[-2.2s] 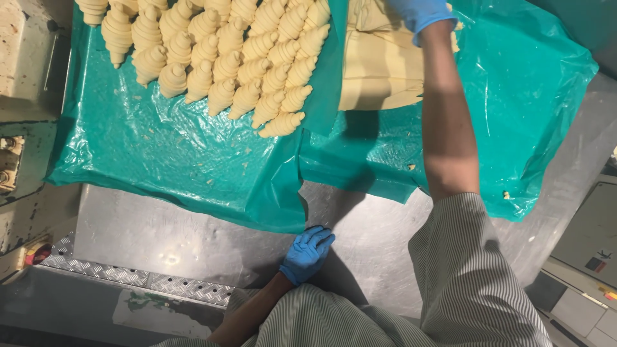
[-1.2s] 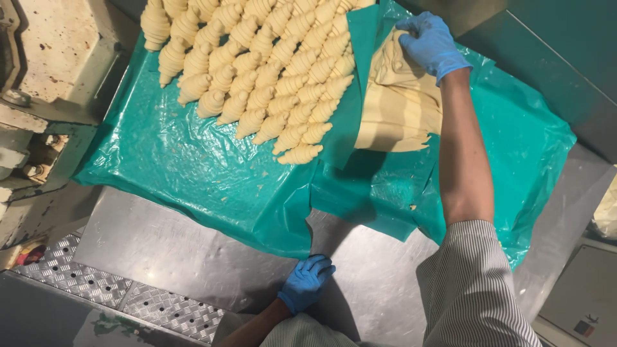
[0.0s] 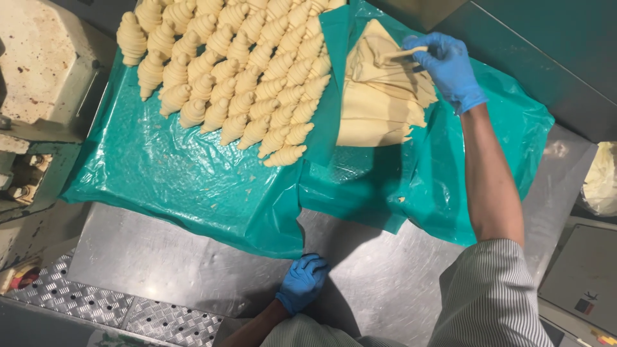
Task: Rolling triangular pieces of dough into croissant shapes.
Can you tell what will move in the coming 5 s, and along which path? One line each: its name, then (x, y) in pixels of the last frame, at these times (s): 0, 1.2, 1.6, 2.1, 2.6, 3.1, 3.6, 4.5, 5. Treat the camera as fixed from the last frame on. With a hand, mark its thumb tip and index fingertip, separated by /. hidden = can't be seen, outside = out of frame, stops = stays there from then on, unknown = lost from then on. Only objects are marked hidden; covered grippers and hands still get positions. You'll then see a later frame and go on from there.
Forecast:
triangular croissant dough piece: (403, 54) (371, 262) (366, 285) (368, 263) (348, 253) (356, 249) (365, 239) (369, 228) (376, 233)
left hand: (323, 279)/(328, 268) (362, 258)/(369, 241) (357, 300)/(367, 272) (354, 279)/(358, 258) (330, 282)/(327, 282) (343, 299)/(354, 274) (340, 292)/(353, 276) (339, 292)/(355, 280) (333, 301)/(343, 277)
right hand: (414, 55)/(410, 48) (385, 303)/(385, 283) (390, 261)/(362, 255) (389, 245)/(374, 229) (366, 234)/(354, 227) (367, 232)/(356, 226) (396, 198)/(382, 193) (417, 161)/(410, 159) (369, 291)/(382, 270)

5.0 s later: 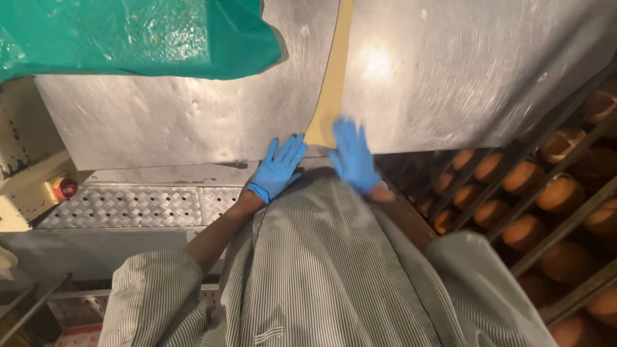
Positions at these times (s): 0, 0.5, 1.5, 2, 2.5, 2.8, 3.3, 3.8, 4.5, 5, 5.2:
triangular croissant dough piece: (333, 87) (331, 93) (324, 96) (323, 96) (322, 103) (322, 109) (322, 112) (320, 113) (321, 123) (335, 138) (335, 151)
left hand: (302, 173)/(303, 143) (309, 168)/(315, 143) (312, 169)/(316, 139) (321, 169)/(317, 133) (308, 149)/(316, 135) (312, 146)/(317, 135) (313, 148)/(318, 130) (312, 145)/(316, 127) (318, 139)/(319, 112) (321, 147)/(326, 123) (323, 157)/(329, 127)
right hand: (331, 149)/(339, 121) (318, 173)/(325, 146) (311, 166)/(321, 138) (316, 159)/(321, 133) (321, 150)/(319, 137) (320, 151)/(322, 138) (320, 148)/(323, 135) (318, 148)/(322, 130) (316, 142)/(332, 106) (337, 145)/(341, 129) (346, 155)/(355, 147)

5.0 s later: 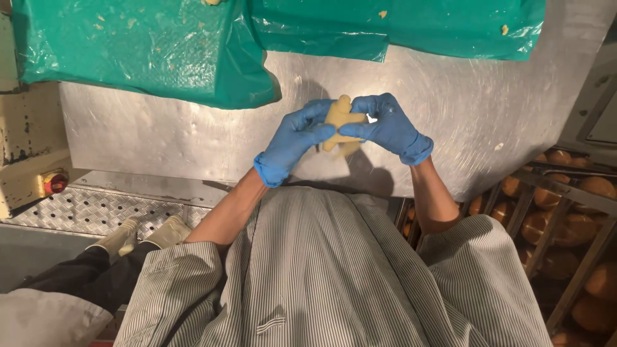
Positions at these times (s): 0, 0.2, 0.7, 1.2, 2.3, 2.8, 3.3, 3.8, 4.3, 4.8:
triangular croissant dough piece: (342, 123) (341, 135) (342, 140) (346, 141) (348, 139) (340, 136) (336, 139) (333, 132) (280, 137) (56, 70)
left hand: (329, 129)/(335, 108) (332, 137)/(339, 112) (338, 147)/(349, 123) (338, 148)/(351, 124) (337, 142)/(354, 121) (337, 144)/(350, 118) (338, 150)/(352, 119) (334, 143)/(338, 114) (275, 147)/(288, 121) (83, 81)/(70, 64)
right hand: (344, 131)/(348, 117) (353, 140)/(361, 134) (360, 145)/(369, 138) (362, 145)/(371, 138) (370, 141)/(381, 139) (365, 140)/(374, 135) (363, 140)/(372, 133) (354, 134)/(359, 130) (304, 120)/(307, 115) (223, 129)/(245, 95)

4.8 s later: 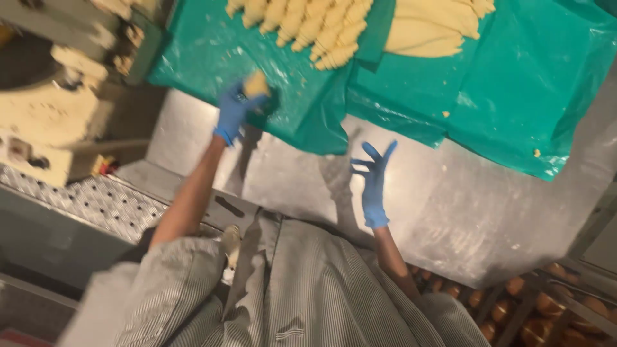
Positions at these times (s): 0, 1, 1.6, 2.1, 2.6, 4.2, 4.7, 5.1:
triangular croissant dough piece: (255, 86) outside outside outside outside hidden hidden hidden
triangular croissant dough piece: hidden hidden outside outside outside (323, 185) (302, 212) (297, 190)
left hand: (264, 96)/(256, 79) (218, 2)/outside (265, 145)/(255, 128) (298, 173)/(280, 142) (306, 149)/(299, 136) (314, 187)/(319, 184) (303, 221)/(309, 215) unknown
right hand: (366, 166)/(394, 143) (396, 47)/(403, 35) outside outside outside (320, 163)/(307, 163) unknown

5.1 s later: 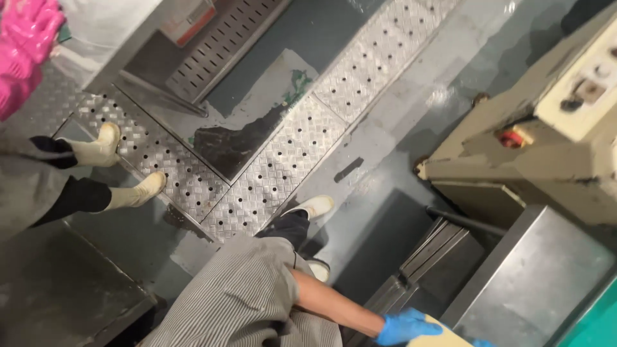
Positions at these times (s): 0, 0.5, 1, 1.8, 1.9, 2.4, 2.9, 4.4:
triangular croissant dough piece: (466, 335) (509, 332) outside outside outside outside outside outside

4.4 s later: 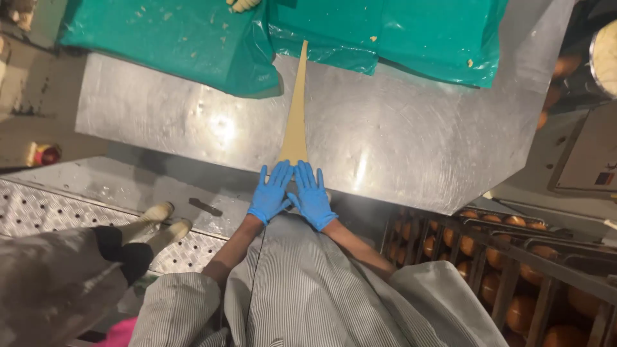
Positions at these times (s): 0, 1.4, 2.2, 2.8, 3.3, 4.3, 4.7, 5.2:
triangular croissant dough piece: (296, 125) (301, 112) (304, 119) (300, 123) (298, 125) (295, 124) (299, 142) (307, 147)
left hand: (291, 200)/(290, 167) (300, 184)/(297, 148) (296, 161)/(300, 149) (297, 160)/(301, 144) (295, 161)/(300, 143) (291, 151)/(302, 131) (290, 147)/(297, 125) (294, 151)/(303, 130)
right hand: (289, 194)/(297, 167) (294, 173)/(299, 148) (302, 162)/(304, 151) (301, 161)/(304, 149) (299, 161)/(303, 145) (296, 157)/(299, 136) (301, 156)/(306, 136) (318, 156)/(329, 153)

